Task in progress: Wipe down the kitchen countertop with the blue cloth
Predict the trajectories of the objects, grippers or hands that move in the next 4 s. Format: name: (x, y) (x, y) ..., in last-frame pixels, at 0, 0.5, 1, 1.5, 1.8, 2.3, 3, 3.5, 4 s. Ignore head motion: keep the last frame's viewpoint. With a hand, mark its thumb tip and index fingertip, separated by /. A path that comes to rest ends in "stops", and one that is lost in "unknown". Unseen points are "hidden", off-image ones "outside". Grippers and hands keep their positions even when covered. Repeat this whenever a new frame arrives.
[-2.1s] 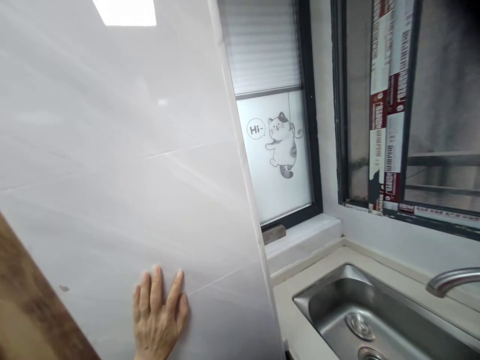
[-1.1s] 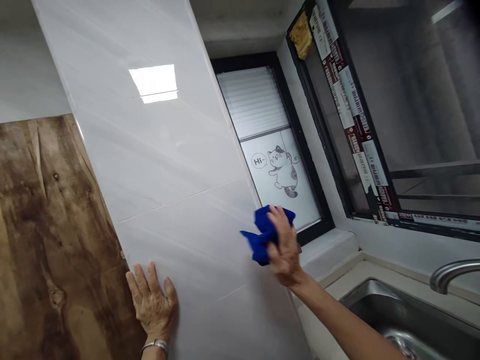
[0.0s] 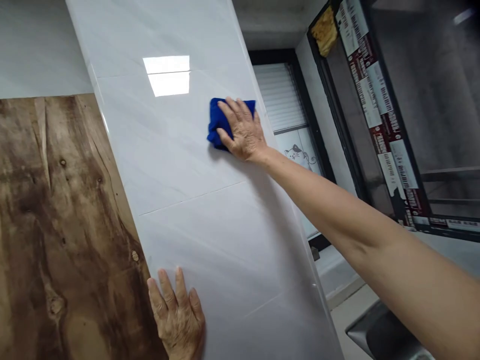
blue cloth: (227, 122) (202, 103) (156, 212) (231, 359) outside (293, 220) (222, 277) outside outside
left hand: (193, 289)/(181, 273) (194, 290)/(180, 274) (161, 330)/(136, 311) (140, 332)/(146, 303) (178, 301)/(151, 287) (187, 298)/(154, 287) (169, 307)/(167, 274) (189, 295)/(160, 283) (190, 296)/(152, 288)
right hand: (221, 132)/(223, 105) (184, 109)/(196, 84) (147, 240)/(126, 208) outside outside (296, 239)/(280, 217) (212, 310)/(204, 276) outside outside

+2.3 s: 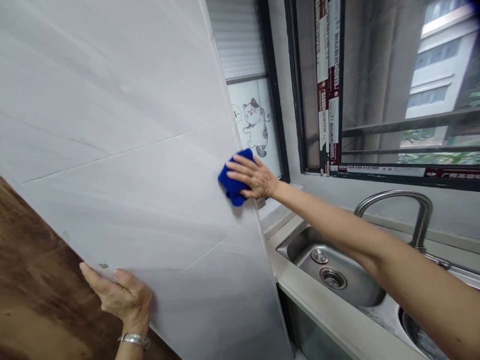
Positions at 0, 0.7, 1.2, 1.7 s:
blue cloth: (236, 177) (166, 241) (196, 343) (256, 311)
left hand: (127, 269)/(80, 270) (97, 286)/(94, 254) (129, 266)/(87, 264) (130, 267)/(79, 271)
right hand: (239, 194)/(225, 175) (157, 272)/(143, 245) (206, 355)/outside (257, 315)/(250, 328)

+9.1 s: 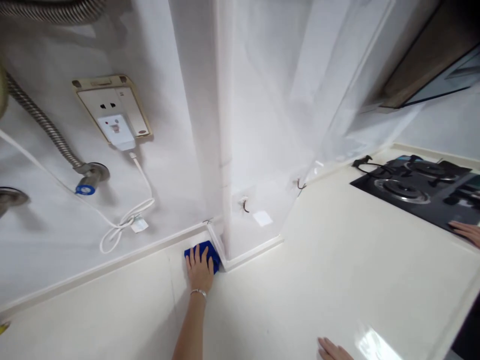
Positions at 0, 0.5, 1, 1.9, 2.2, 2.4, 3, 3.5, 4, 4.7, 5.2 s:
blue cloth: (203, 256) (200, 241) (215, 295) (231, 344) (233, 347) (235, 349) (237, 350) (238, 359) outside outside outside
left hand: (208, 259)/(206, 248) (205, 243)/(204, 234) (222, 301)/(217, 282) (215, 343)/(207, 327) (216, 350)/(213, 346) (222, 345)/(216, 341) (225, 324)/(214, 336) (225, 322)/(218, 316) outside/(292, 346) outside outside

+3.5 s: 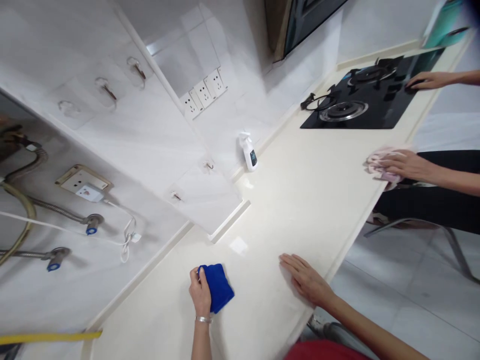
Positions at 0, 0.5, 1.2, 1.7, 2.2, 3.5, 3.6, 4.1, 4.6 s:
blue cloth: (216, 286) (268, 296) (263, 297) (266, 299) (264, 303) (248, 309) (249, 309) (254, 308) (253, 307)
left hand: (200, 270)/(201, 270) (255, 278)/(253, 268) (250, 301)/(253, 294) (248, 293)/(250, 293) (244, 292)/(248, 288) (228, 305)/(227, 307) (230, 308)/(229, 309) (234, 300)/(236, 298) (235, 298)/(237, 297)
right hand: (297, 277)/(279, 263) (274, 271)/(267, 274) (271, 285)/(262, 275) (281, 294)/(271, 288) (269, 309)/(255, 288) (264, 277)/(257, 271) (265, 282)/(257, 275) (269, 284)/(261, 276) (269, 284)/(261, 275)

